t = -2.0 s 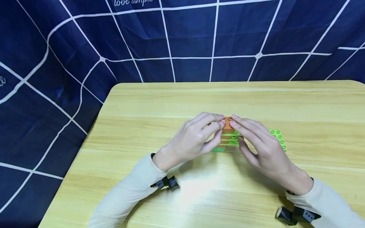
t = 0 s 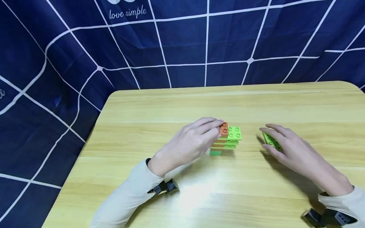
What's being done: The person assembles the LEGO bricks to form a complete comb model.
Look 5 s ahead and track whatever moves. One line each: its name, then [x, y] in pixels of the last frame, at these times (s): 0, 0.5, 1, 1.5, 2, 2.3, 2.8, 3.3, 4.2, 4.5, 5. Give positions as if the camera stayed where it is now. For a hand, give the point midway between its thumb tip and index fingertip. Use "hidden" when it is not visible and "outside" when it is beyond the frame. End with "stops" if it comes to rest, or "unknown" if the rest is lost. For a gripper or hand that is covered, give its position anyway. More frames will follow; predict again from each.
lime green flat LEGO plate: [273, 141] [272, 141] [270, 143] [268, 140] [259, 122] [240, 126] [227, 128] [226, 127] [226, 127] [224, 118] [226, 115]
left hand: [224, 136] [219, 137] [221, 137] [224, 136] [222, 137] [221, 136] [224, 134] [223, 134] [222, 134] [221, 127] [224, 129]
right hand: [268, 137] [271, 136] [274, 145] [277, 141] [268, 122] [252, 129] [239, 132] [240, 133] [238, 133] [235, 133] [234, 131]

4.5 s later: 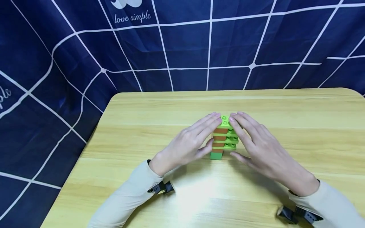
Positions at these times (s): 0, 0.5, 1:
orange and green LEGO comb assembly: [222, 140] [224, 140] [226, 155]
left hand: [223, 131] [226, 133] [230, 143]
right hand: [237, 137] [235, 135] [236, 145]

